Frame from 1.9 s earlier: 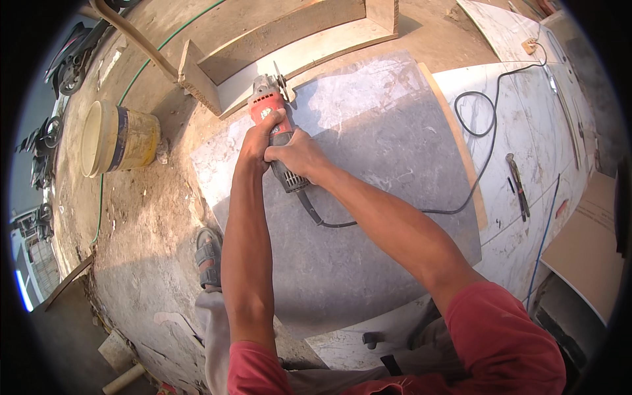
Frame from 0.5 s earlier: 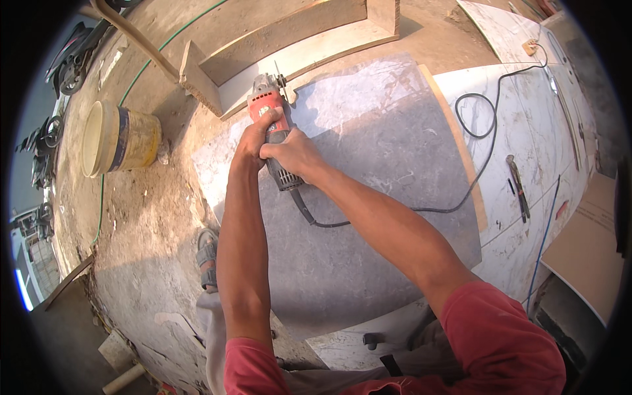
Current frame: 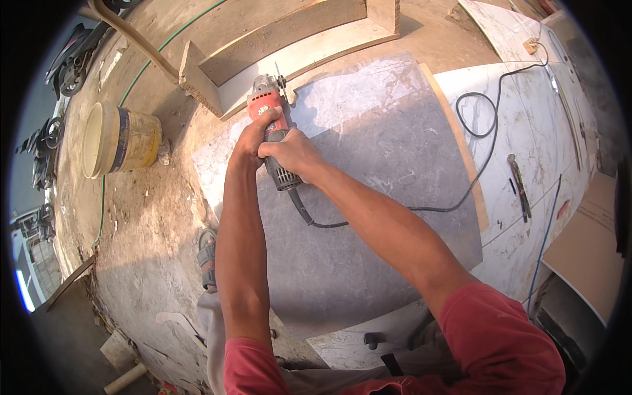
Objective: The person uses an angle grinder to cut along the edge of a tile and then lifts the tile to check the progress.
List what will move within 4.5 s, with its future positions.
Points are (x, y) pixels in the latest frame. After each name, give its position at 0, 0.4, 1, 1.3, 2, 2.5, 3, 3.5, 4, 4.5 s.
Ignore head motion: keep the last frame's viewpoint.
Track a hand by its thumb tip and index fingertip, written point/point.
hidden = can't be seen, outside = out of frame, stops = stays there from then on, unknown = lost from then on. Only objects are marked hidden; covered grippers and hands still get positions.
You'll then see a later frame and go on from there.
red and black corded angle grinder: (272, 125) (273, 127) (272, 129) (270, 129) (273, 127) (264, 126) (263, 124) (264, 123) (262, 125) (283, 101)
left hand: (277, 110)/(280, 116) (279, 110)/(281, 117) (279, 111)/(282, 119) (278, 111)/(281, 119) (280, 109)/(283, 119) (276, 107)/(279, 116) (277, 108)/(280, 117) (277, 108)/(279, 117) (276, 109)/(279, 118) (265, 79)/(294, 84)
right hand: (267, 151)/(276, 158) (265, 152)/(273, 157) (267, 153)/(277, 156) (267, 154)/(276, 157) (266, 154)/(275, 156) (255, 146)/(262, 151) (256, 146)/(262, 149) (255, 143)/(260, 146) (255, 146)/(260, 148) (287, 137)/(302, 118)

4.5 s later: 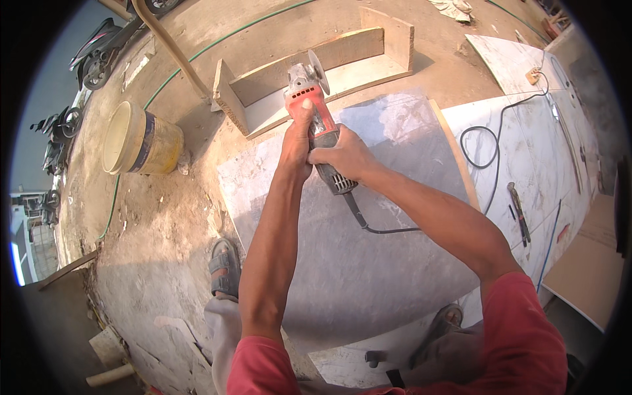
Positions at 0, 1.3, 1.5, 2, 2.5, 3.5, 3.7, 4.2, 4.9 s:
red and black corded angle grinder: (320, 123) (560, 215) (558, 216) stops
large grey tile with beige back: (354, 215) (354, 215) (354, 215) (354, 215) (354, 215) (360, 217) (361, 223) (365, 242) (404, 352)
left hand: (304, 102)/(325, 110) (340, 251)/(316, 240) (328, 255)/(304, 245) (327, 256)/(301, 247) (329, 257)/(303, 249) (266, 297)/(265, 299) (272, 310)/(274, 309) (232, 321)/(249, 323) (206, 390)/outside
right hand: (318, 156)/(329, 141) (540, 227)/(552, 225) (539, 225)/(551, 224) (531, 218)/(547, 219) (537, 218)/(551, 217) (472, 252)/(478, 251) (477, 253)/(480, 254) (508, 263)/(503, 278) (605, 293)/(603, 297)

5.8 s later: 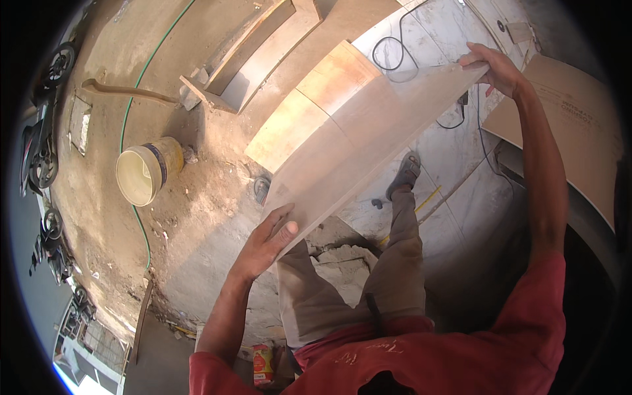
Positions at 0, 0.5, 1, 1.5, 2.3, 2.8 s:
large grey tile with beige back: (363, 148) (314, 108) (312, 122) (275, 146) (344, 151) (348, 145)
left hand: (299, 226)/(287, 203) (373, 73)/(351, 61) (431, 64)/(418, 44) (180, 141)/(153, 124) (318, 245)/(310, 238) (342, 240)/(341, 235)
right hand: (472, 46)/(462, 60) (309, 185)/(295, 200) (254, 210)/(220, 216) (360, 234)/(352, 239) (430, 132)/(442, 140) (428, 118)/(440, 125)

